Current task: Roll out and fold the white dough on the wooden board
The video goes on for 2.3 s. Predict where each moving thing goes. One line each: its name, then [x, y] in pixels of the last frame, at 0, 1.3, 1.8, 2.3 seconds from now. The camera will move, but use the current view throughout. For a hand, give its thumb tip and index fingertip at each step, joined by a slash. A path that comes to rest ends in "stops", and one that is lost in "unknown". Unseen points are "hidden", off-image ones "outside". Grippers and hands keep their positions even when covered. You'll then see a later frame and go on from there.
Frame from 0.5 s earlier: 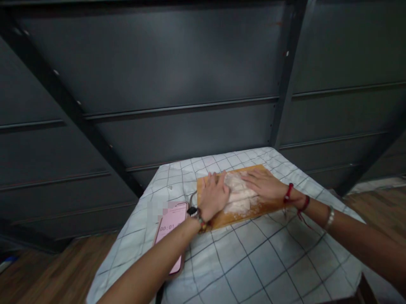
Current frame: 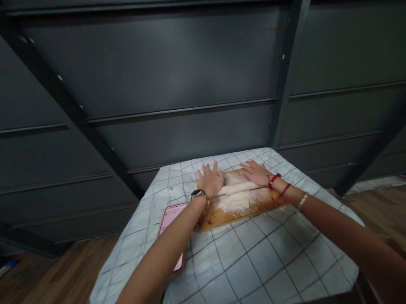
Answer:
right hand: [245, 176]/[242, 170] [244, 185]/[240, 178] unknown

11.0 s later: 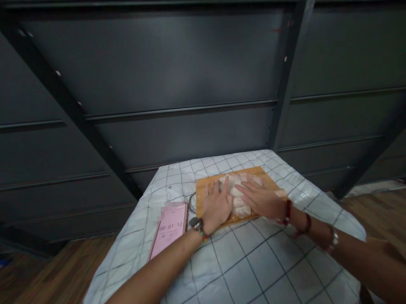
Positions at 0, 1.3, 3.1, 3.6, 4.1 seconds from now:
floury wooden rolling pin: [240, 202] [241, 196] [240, 188] [243, 199] [244, 200]

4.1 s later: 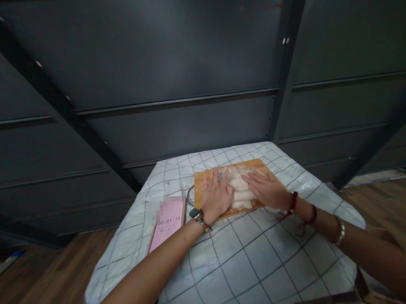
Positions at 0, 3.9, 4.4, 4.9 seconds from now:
floury wooden rolling pin: [243, 196] [237, 187] stops
left hand: [228, 185]/[226, 170] [222, 174]/[218, 165] [222, 174]/[218, 166] [219, 172]/[219, 165]
right hand: [249, 187]/[241, 176] [231, 176]/[229, 176] [239, 179]/[232, 175] [250, 190]/[250, 183]

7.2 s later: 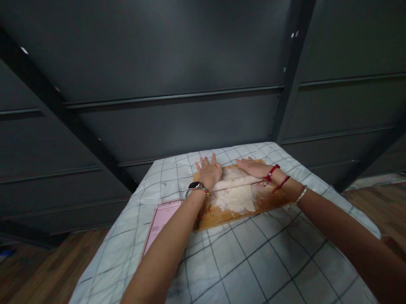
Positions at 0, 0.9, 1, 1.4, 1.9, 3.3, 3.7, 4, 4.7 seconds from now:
floury wooden rolling pin: [236, 182] [241, 192] [242, 195] [246, 203] [245, 201] [237, 182] [239, 182] [235, 178] [234, 179]
left hand: [217, 164]/[213, 156] [224, 182]/[218, 168] [225, 186]/[220, 171] [226, 199]/[222, 179] [221, 193]/[220, 173] [218, 168]/[215, 159] [217, 171]/[215, 165] [213, 165]/[209, 159] [213, 165]/[211, 159]

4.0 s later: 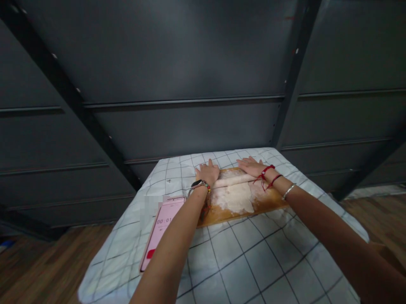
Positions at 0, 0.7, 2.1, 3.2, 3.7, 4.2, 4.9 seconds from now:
floury wooden rolling pin: [235, 180] [234, 180] [237, 183] [240, 197] [239, 184] [237, 180] [241, 186]
right hand: [239, 165]/[238, 161] [241, 163]/[238, 160] [243, 170]/[242, 167] [256, 200]/[250, 188] [243, 170]/[241, 166] [241, 160]/[240, 157] [247, 171]/[244, 169]

